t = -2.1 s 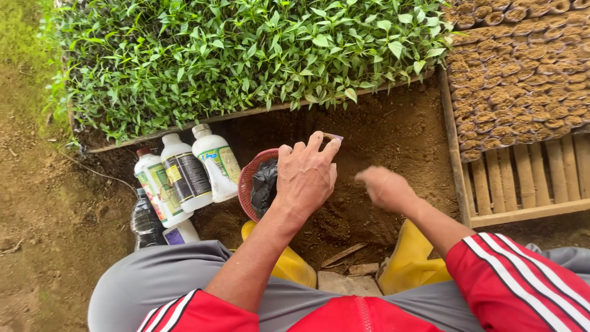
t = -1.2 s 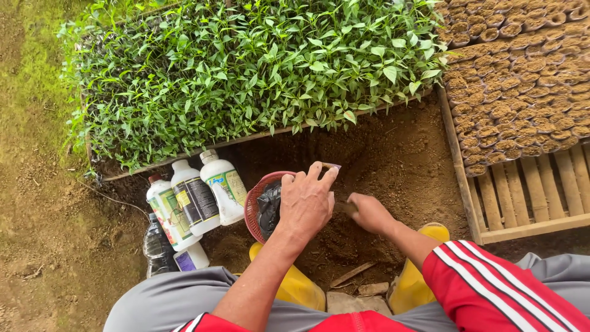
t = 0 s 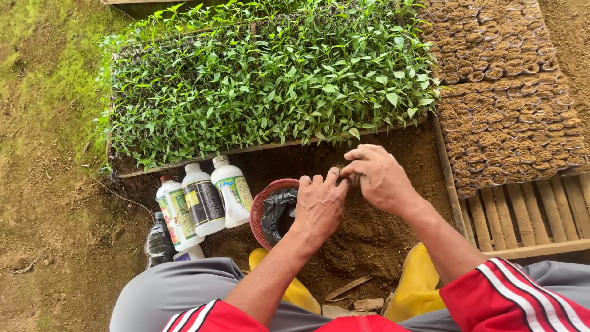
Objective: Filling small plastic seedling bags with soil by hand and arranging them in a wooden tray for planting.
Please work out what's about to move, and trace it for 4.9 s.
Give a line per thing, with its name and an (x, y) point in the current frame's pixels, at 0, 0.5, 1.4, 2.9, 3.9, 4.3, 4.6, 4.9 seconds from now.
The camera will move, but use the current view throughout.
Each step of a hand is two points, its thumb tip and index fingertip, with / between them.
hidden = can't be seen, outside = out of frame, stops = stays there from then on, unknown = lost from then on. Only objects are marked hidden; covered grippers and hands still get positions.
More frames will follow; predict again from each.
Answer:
small clear plastic seedling bag: (345, 177) (346, 173) (346, 169) (308, 154) (320, 157) (350, 170) (376, 189) (377, 189)
left hand: (336, 197)/(344, 184) (340, 193)/(348, 178) (357, 189)/(353, 167) (322, 159)/(319, 149) (334, 165)/(327, 144) (363, 181)/(360, 160) (387, 205)/(386, 185) (387, 208)/(386, 190)
right hand: (368, 171)/(346, 175) (348, 192)/(337, 162) (339, 181)/(332, 169) (342, 208)/(344, 206) (344, 184)/(340, 192) (402, 131)/(400, 156) (409, 117)/(410, 151) (404, 124)/(409, 159)

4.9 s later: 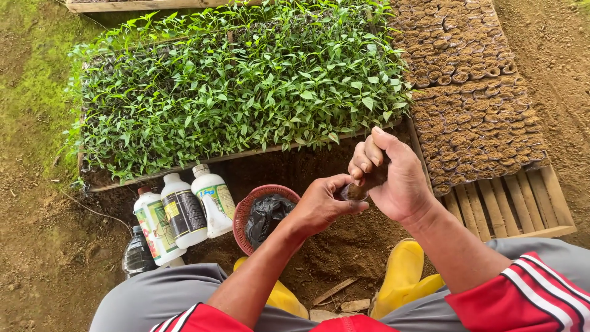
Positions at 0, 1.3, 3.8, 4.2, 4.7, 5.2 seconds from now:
small clear plastic seedling bag: (354, 192) (331, 174) (332, 168) (345, 172) (347, 178) (352, 184)
left hand: (364, 209)/(363, 192) (346, 186)/(343, 164) (350, 184)/(349, 162) (358, 187)/(360, 165) (360, 194)/(361, 167) (363, 198)/(357, 150)
right hand: (375, 128)/(381, 161) (368, 184)/(339, 157) (367, 259)/(347, 237) (391, 181)/(361, 167) (381, 184)/(353, 155) (360, 197)/(353, 172)

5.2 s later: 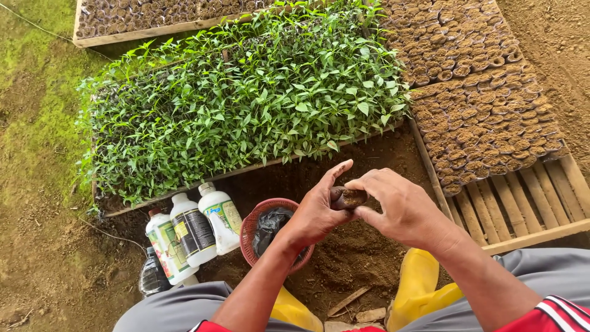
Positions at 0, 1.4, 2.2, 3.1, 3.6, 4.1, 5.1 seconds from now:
small clear plastic seedling bag: (348, 197) (473, 188) (467, 185) stops
left hand: (360, 211)/(352, 161) (354, 214)/(338, 182) (352, 215)/(339, 189) (302, 217)/(310, 176) (267, 233)/(279, 214) (259, 249)/(263, 237) (276, 219)/(280, 199)
right hand: (357, 210)/(349, 185) (474, 194)/(473, 186) (487, 199)/(478, 194) (485, 144)/(465, 123) (290, 234)/(281, 234) (289, 218)/(289, 209) (306, 208)/(307, 213)

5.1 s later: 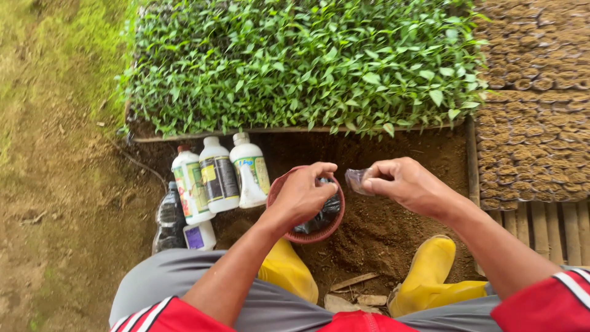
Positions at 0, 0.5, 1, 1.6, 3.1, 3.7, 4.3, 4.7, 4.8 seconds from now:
small clear plastic seedling bag: (358, 181) (384, 170) (385, 160) (396, 168) (388, 163) (392, 157) (342, 106) (348, 70) (349, 60)
left hand: (334, 190)/(337, 170) (379, 167)/(378, 169) (377, 163)/(374, 160) (392, 167)/(395, 164) (387, 162)/(387, 158) (392, 166)/(393, 151) (342, 130)/(335, 103) (345, 111)/(337, 69) (344, 104)/(334, 63)
right hand: (365, 187)/(364, 192) (396, 161)/(391, 162) (388, 162)/(385, 160) (391, 170)/(399, 174) (396, 170)/(400, 176) (394, 165)/(390, 166) (345, 181)/(334, 161) (333, 216)/(329, 185) (335, 217)/(330, 193)

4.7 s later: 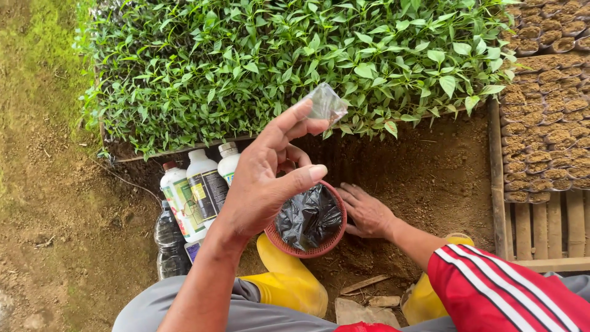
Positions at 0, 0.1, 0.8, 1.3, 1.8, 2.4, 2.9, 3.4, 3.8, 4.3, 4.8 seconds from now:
small clear plastic seedling bag: (324, 105) (322, 95) (360, 141) (354, 130) (354, 130) (351, 123) (355, 114) (355, 114) (384, 126) (412, 199) (406, 208)
left hand: (322, 170)/(310, 104) (318, 167)/(304, 97) (319, 147)/(317, 125) (334, 153)/(327, 156) (374, 177)/(353, 153) (374, 148)/(345, 118) (357, 145)/(346, 111) (358, 142)/(346, 111) (367, 158)/(384, 125) (386, 218)/(410, 204) (395, 228)/(402, 222)
right hand: (337, 226)/(330, 194) (339, 226)/(332, 202) (360, 194)/(367, 206) (428, 162)/(426, 181) (431, 165)/(429, 184) (428, 166)/(425, 184) (425, 166)/(424, 184) (424, 167)/(424, 184) (443, 152)/(439, 172) (467, 148)/(451, 167) (453, 186)/(444, 211)

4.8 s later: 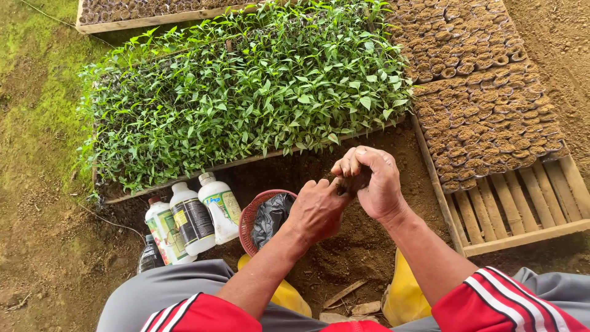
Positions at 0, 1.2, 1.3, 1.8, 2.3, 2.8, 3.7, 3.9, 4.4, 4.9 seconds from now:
small clear plastic seedling bag: (340, 184) (345, 188) (343, 187) (329, 178) (329, 181) (340, 193) (334, 194) (327, 186) (325, 184) (335, 188)
left hand: (339, 207)/(345, 201) (341, 199)/(347, 188) (339, 199)/(345, 188) (326, 196)/(334, 180) (322, 207)/(331, 186) (330, 212)/(341, 203) (329, 209)/(333, 204) (321, 204)/(329, 196) (315, 205)/(329, 194) (326, 208)/(336, 197)
right hand: (359, 152)/(357, 171) (341, 193)/(327, 181) (340, 192)/(327, 180) (344, 240)/(335, 219) (346, 248)/(345, 245) (371, 159)/(363, 176) (357, 190)/(338, 196) (362, 204)/(351, 198) (361, 257)/(352, 245) (357, 182)/(349, 184)

